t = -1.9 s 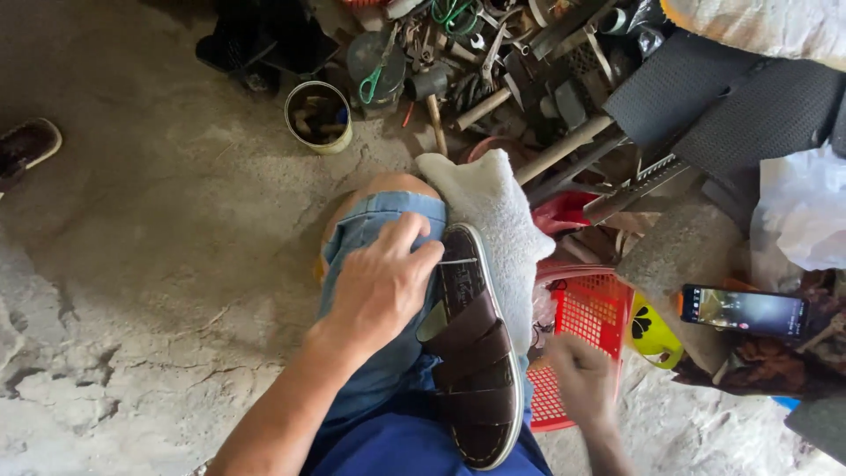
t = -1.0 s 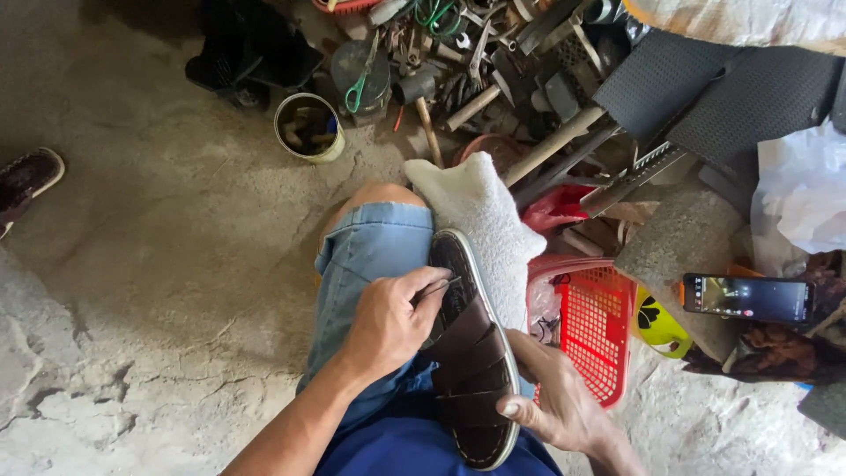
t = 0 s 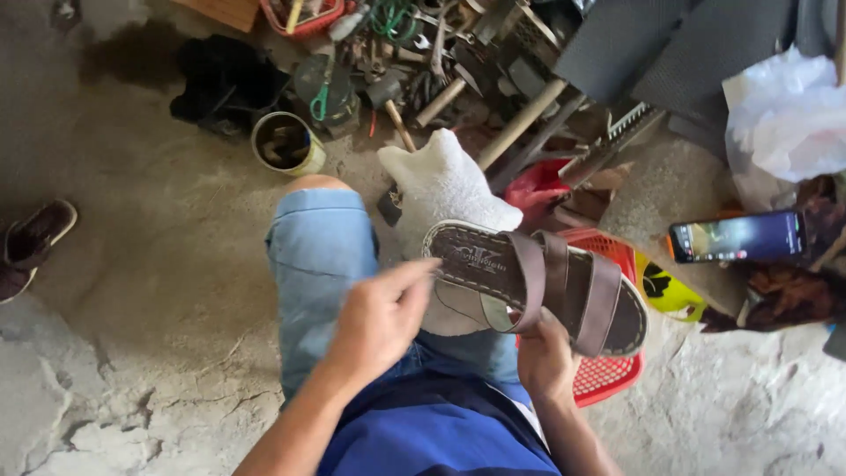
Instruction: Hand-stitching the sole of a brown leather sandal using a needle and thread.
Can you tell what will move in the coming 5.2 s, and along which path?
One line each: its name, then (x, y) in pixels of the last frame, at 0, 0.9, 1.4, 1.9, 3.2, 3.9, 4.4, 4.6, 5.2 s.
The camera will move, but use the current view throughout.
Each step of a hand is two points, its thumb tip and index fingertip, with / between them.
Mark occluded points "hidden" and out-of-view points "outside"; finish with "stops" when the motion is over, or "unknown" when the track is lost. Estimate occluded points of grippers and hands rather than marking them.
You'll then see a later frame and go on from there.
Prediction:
brown leather sandal: (535, 287) (520, 292) (527, 297) (462, 343) (404, 335) (412, 342) (413, 336) (413, 332) (409, 327)
stitching awl needle: (438, 271) (476, 245) (474, 246) (444, 254) hidden hidden (428, 250) (429, 245) hidden
left hand: (424, 281)/(434, 259) (452, 286)/(470, 250) (447, 287)/(467, 250) (411, 287)/(442, 254) (397, 283)/(396, 279) (384, 267)/(393, 268) (388, 259)/(396, 268) (383, 254)/(389, 264) (384, 255)/(387, 257)
right hand: (524, 318)/(517, 321) (543, 312)/(522, 295) (542, 312)/(530, 287) (479, 344)/(488, 288) (455, 341)/(440, 313) (446, 282)/(443, 283) (439, 261)/(431, 242) (442, 257)/(434, 228) (457, 258)/(446, 213)

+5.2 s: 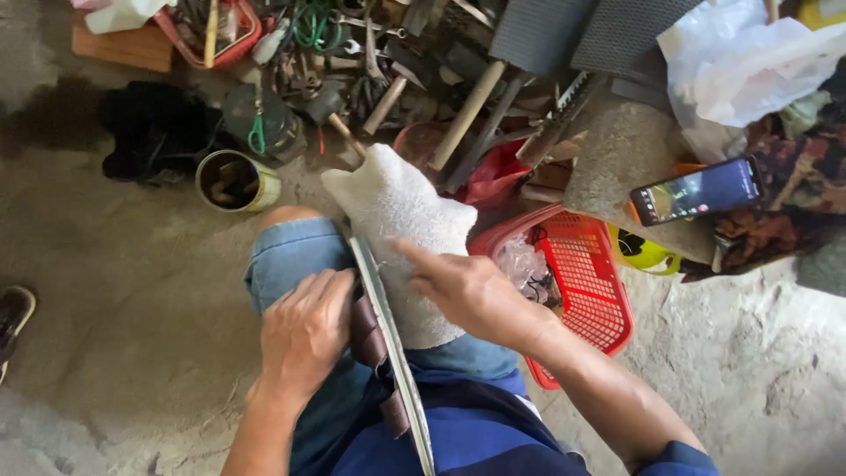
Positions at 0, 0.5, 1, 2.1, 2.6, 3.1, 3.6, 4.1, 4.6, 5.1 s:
brown leather sandal: (387, 354) (406, 348) (398, 347) (405, 352) (411, 346) (409, 350) (386, 346) (401, 350) (407, 348) (425, 347)
stitching awl needle: hidden hidden (307, 312) (313, 295) (330, 288) (352, 307) (328, 301) (350, 284) (356, 280) (379, 279)
left hand: (343, 292)/(346, 293) (354, 291)/(342, 296) (341, 320)/(284, 333) (318, 297)/(310, 332) (347, 297)/(338, 291) (352, 314)/(347, 318) (333, 304)/(308, 333) (342, 291)/(331, 254) (345, 284)/(337, 244) (360, 288)/(368, 270)
right hand: (415, 283)/(394, 241) (441, 287)/(373, 263) (419, 284)/(364, 261) (349, 286)/(338, 256) (346, 257)/(348, 252) (348, 251)/(347, 246) (676, 192)/(666, 192) (396, 284)/(379, 261) (388, 366)/(387, 258) (453, 325)/(440, 341)

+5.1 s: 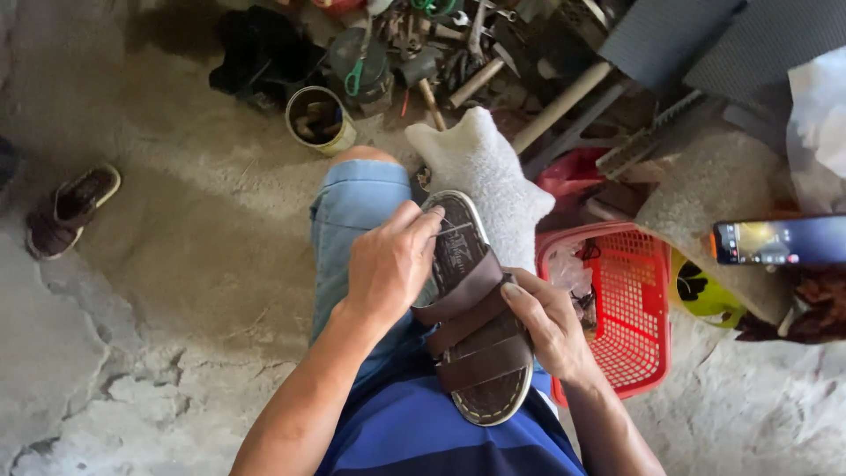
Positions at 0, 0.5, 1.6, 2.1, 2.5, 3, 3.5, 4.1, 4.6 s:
brown leather sandal: (472, 311) (479, 307) (468, 302) (475, 307) (511, 281) (496, 278) (500, 282) (512, 285) (485, 324)
stitching awl needle: (449, 230) (408, 265) (438, 253) (449, 262) (442, 244) (466, 247) (486, 239) (483, 239) (457, 239)
left hand: (430, 234)/(441, 219) (426, 273)/(421, 282) (426, 252)/(430, 233) (437, 251)/(442, 237) (432, 252)/(437, 234) (440, 289)/(452, 253) (461, 275)/(477, 244) (458, 280)/(475, 245) (422, 268)/(451, 240)
right hand: (511, 293)/(491, 306) (509, 279)/(493, 265) (501, 341)/(499, 252) (505, 359)/(498, 332) (590, 314)/(565, 298) (578, 300)/(561, 286) (585, 305)/(568, 287) (605, 312)/(587, 289) (479, 371)/(520, 282)

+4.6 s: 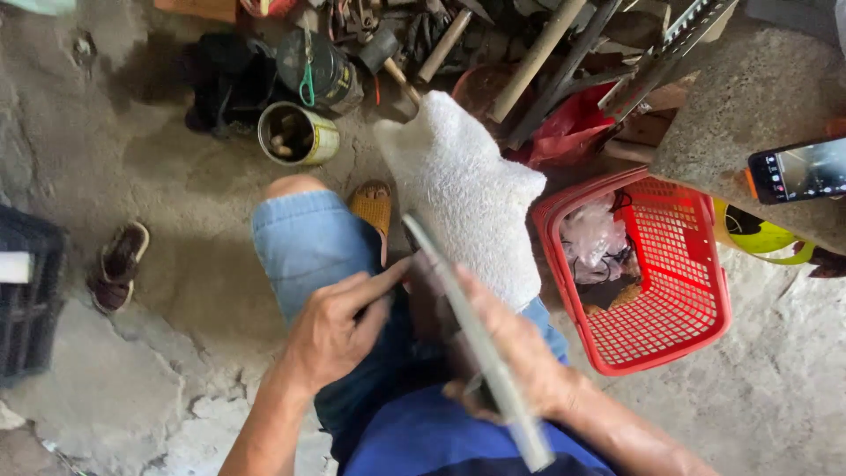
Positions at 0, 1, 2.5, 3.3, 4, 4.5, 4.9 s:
brown leather sandal: (465, 337) (424, 311) (413, 324) (412, 334) (413, 325) (430, 320) (442, 314)
stitching awl needle: (412, 258) hidden (407, 243) (381, 264) (314, 327) (348, 278) (356, 266)
left hand: (381, 297)/(406, 261) (385, 271)/(393, 279) (369, 258)/(374, 265) (388, 277)/(367, 281) (346, 315)/(309, 346) (353, 282)/(333, 315) (355, 280)/(342, 309)
right hand: (457, 396)/(479, 300) (460, 365)/(420, 316) (425, 259)/(417, 245) (432, 271)/(388, 237) (433, 277)/(419, 259) (552, 332)/(512, 339) (478, 455)/(461, 370)

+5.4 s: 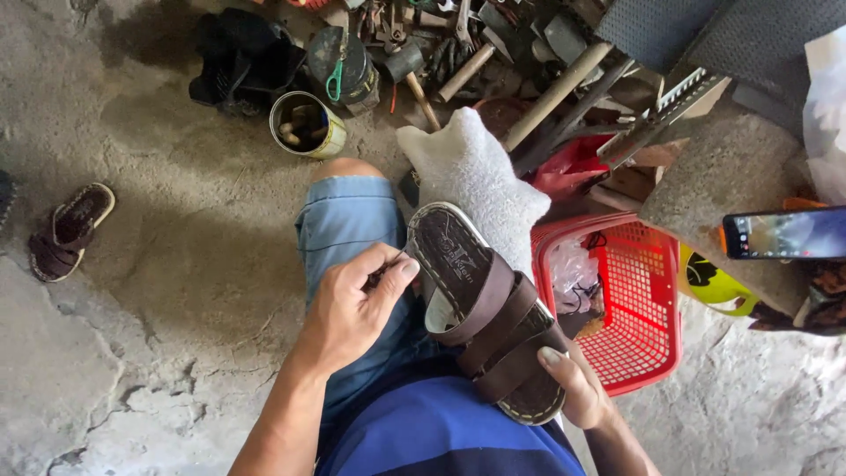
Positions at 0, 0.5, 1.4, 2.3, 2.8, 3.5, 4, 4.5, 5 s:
brown leather sandal: (486, 313) (496, 309) (483, 317) (491, 312) (490, 311) (440, 303) (467, 306) (457, 308) (471, 316)
stitching awl needle: (398, 257) (455, 236) (420, 292) (448, 253) (436, 267) hidden hidden (412, 274) (426, 280)
left hand: (411, 265)/(408, 282) (443, 242)/(448, 229) (433, 301)/(425, 304) (439, 262)/(434, 256) (449, 283)/(445, 292) (200, 352)/(218, 338) (261, 296)/(252, 275) (407, 272)/(414, 265) (410, 279)/(423, 262)
right hand: (545, 351)/(511, 320) (568, 331)/(527, 290) (553, 345)/(516, 319) (544, 353)/(516, 319) (545, 355)/(522, 322) (466, 393)/(486, 315) (631, 276)/(631, 264) (454, 267)/(449, 254) (521, 280)/(516, 303)

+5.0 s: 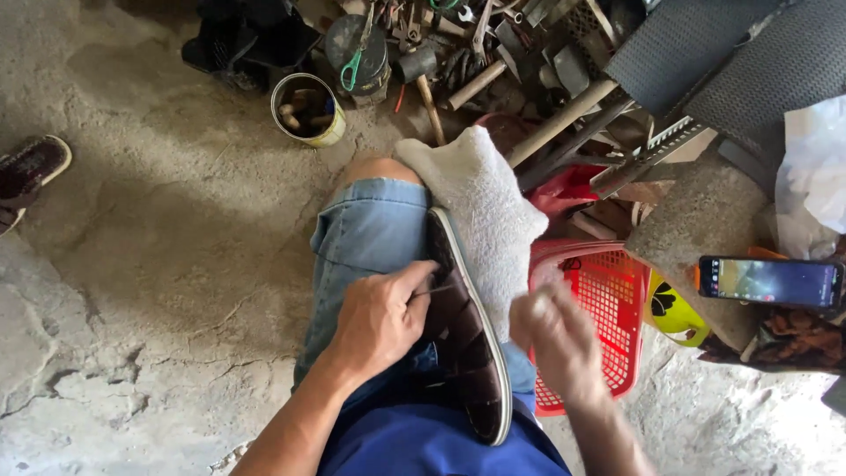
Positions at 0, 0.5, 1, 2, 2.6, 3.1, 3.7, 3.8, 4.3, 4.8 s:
brown leather sandal: (467, 328) (462, 316) (505, 310) (506, 315) (474, 346) (452, 342) (447, 335) (447, 335) (413, 341) (405, 344)
stitching awl needle: (438, 290) (431, 268) (469, 284) (491, 280) (460, 279) hidden hidden hidden hidden (443, 280)
left hand: (421, 287)/(436, 271) (421, 278)/(430, 245) (434, 326)/(456, 289) (454, 318)/(482, 285) (432, 310)/(460, 276) (425, 289)/(441, 283) (437, 276)/(447, 281) (437, 276)/(442, 283) (397, 291)/(417, 270) (394, 292)/(413, 273)
right hand: (541, 301)/(530, 323) (483, 406)/(498, 322) (601, 338)/(550, 288) (605, 356)/(562, 318) (467, 402)/(519, 324) (528, 430)/(518, 330) (521, 388)/(509, 325) (511, 396)/(505, 325) (446, 392)/(461, 350) (543, 284)/(556, 260)

